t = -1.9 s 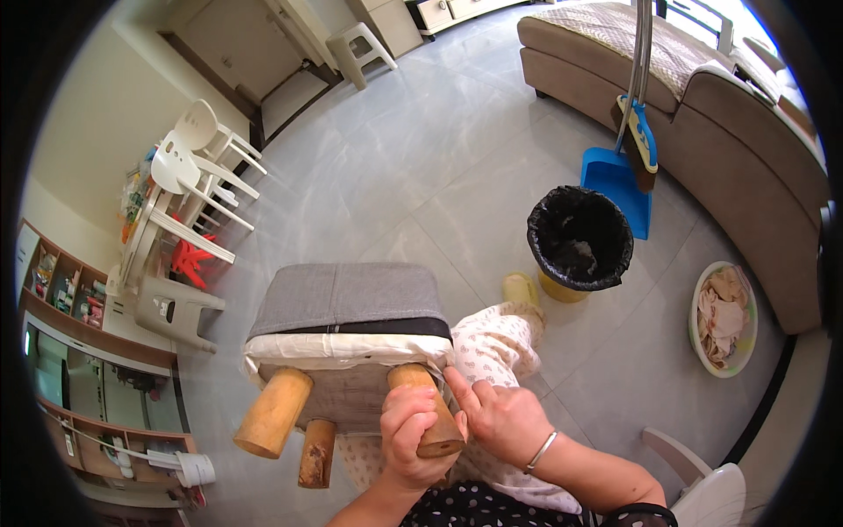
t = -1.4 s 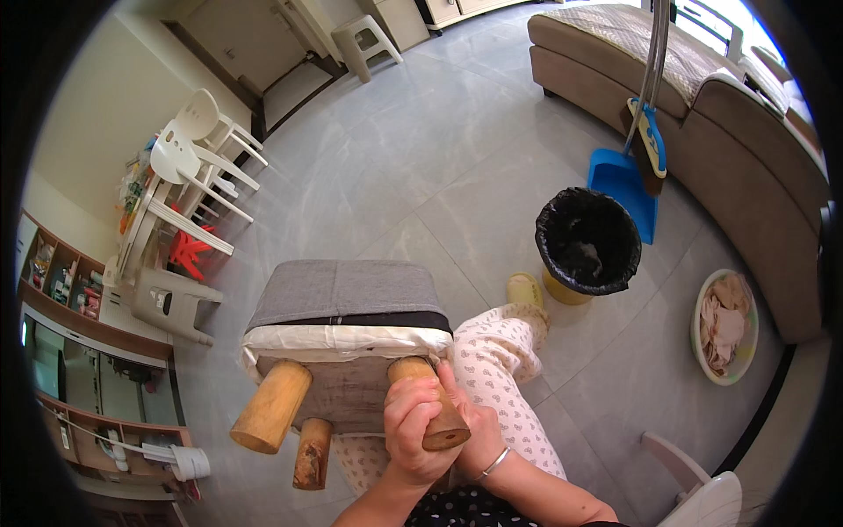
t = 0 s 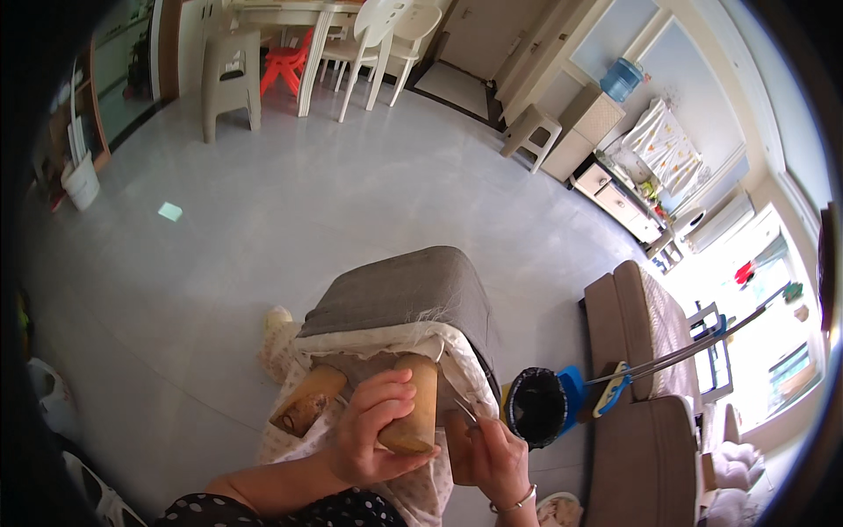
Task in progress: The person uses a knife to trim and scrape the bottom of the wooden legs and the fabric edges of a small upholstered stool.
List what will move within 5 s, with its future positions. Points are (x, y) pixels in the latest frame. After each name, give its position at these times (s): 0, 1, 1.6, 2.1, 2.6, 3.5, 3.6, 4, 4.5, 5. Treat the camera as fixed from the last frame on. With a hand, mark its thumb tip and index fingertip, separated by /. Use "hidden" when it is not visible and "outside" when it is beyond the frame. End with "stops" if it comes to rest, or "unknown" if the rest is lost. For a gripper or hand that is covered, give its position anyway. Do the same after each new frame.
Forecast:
small grey upholstered stool with wooden legs: (395, 349) (388, 347) (366, 345) (358, 342) (358, 342) (384, 344) (385, 340) (387, 340) (387, 336) (388, 333)
small knife with red-orange handle: (469, 414) (457, 381) (450, 395) (441, 416) (425, 433) (374, 356) (377, 351) (389, 355) stops
left hand: (438, 457)/(406, 404) (433, 455)/(409, 415) (434, 449)/(419, 405) (414, 418)/(436, 402) (410, 439)/(433, 424) (345, 369)/(346, 364) (348, 366)/(347, 360) (356, 364)/(356, 358) (366, 366)/(364, 364) (365, 366)/(362, 364)
right hand: (471, 436)/(471, 427) (464, 409)/(467, 397) (488, 377)/(483, 365) (449, 414)/(424, 426) (430, 430)/(399, 413) (449, 386)/(427, 380) (453, 383)/(429, 371) (449, 399)/(425, 379) (449, 388)/(426, 371) (447, 389)/(425, 369)

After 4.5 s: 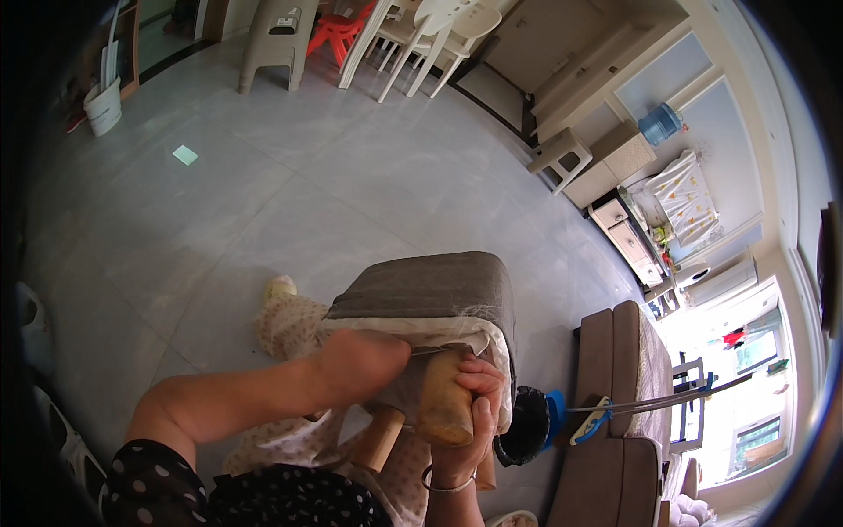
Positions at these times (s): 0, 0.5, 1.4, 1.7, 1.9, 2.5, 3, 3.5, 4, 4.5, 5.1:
small grey upholstered stool with wooden legs: (421, 340) (423, 337) (421, 336) (419, 333) (420, 335) (423, 341) (424, 342) (418, 336) (416, 333) (426, 338) (445, 340)
small knife with red-orange handle: (416, 353) (415, 352) (421, 348) (424, 344) (426, 351) (428, 354) (435, 353) (395, 347) (419, 348) stops
left hand: (389, 365)/(388, 362) (388, 365)/(386, 362) (390, 352)/(385, 349) (392, 350)/(388, 348) (389, 352)/(388, 349) (387, 346)/(384, 341) (392, 345)/(390, 339) (361, 356)/(359, 352) (386, 363)/(381, 362) (383, 353)/(376, 353) (387, 339)/(388, 338)
right hand: (479, 403)/(456, 381) (476, 403)/(454, 379) (483, 397)/(461, 377) (489, 398)/(469, 379) (484, 405)/(464, 386) (477, 412)/(454, 390) (478, 410)/(461, 392) (490, 398)/(466, 382) (492, 400)/(466, 378) (477, 414)/(450, 391) (457, 409)/(441, 388)

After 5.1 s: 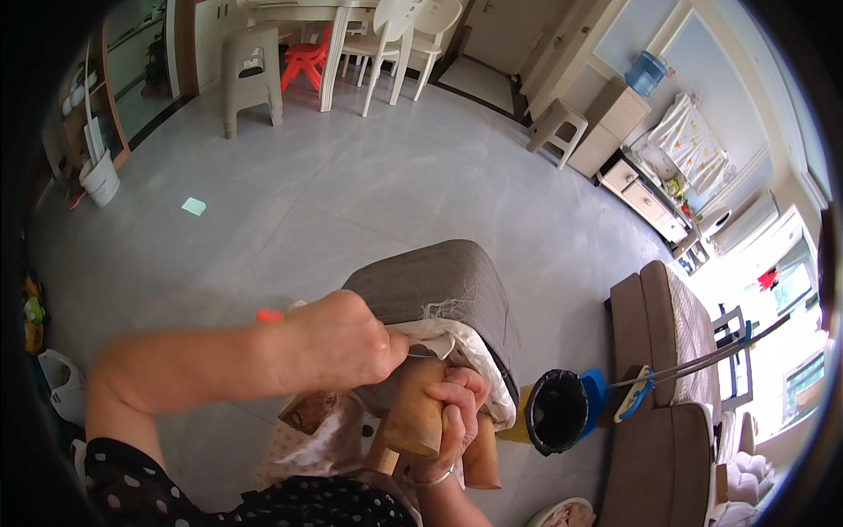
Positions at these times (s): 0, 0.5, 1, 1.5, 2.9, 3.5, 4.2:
small grey upholstered stool with wooden legs: (428, 340) (425, 338) (450, 341) (478, 371) (497, 371) stops
small knife with red-orange handle: (395, 350) (400, 350) (443, 366) (531, 428) (430, 368) (434, 379) hidden
left hand: (366, 347)/(365, 345) (373, 353)/(371, 352) (427, 375)/(451, 348) (426, 420)/(446, 398) (425, 396)/(439, 368) (412, 406)/(430, 379) (415, 402)/(434, 374)
right hand: (444, 409)/(426, 389) (445, 405)/(425, 386) (428, 394)/(429, 383) (570, 416)/(553, 409) (414, 381)/(421, 387) (421, 391)/(429, 397) (412, 380)/(425, 377)

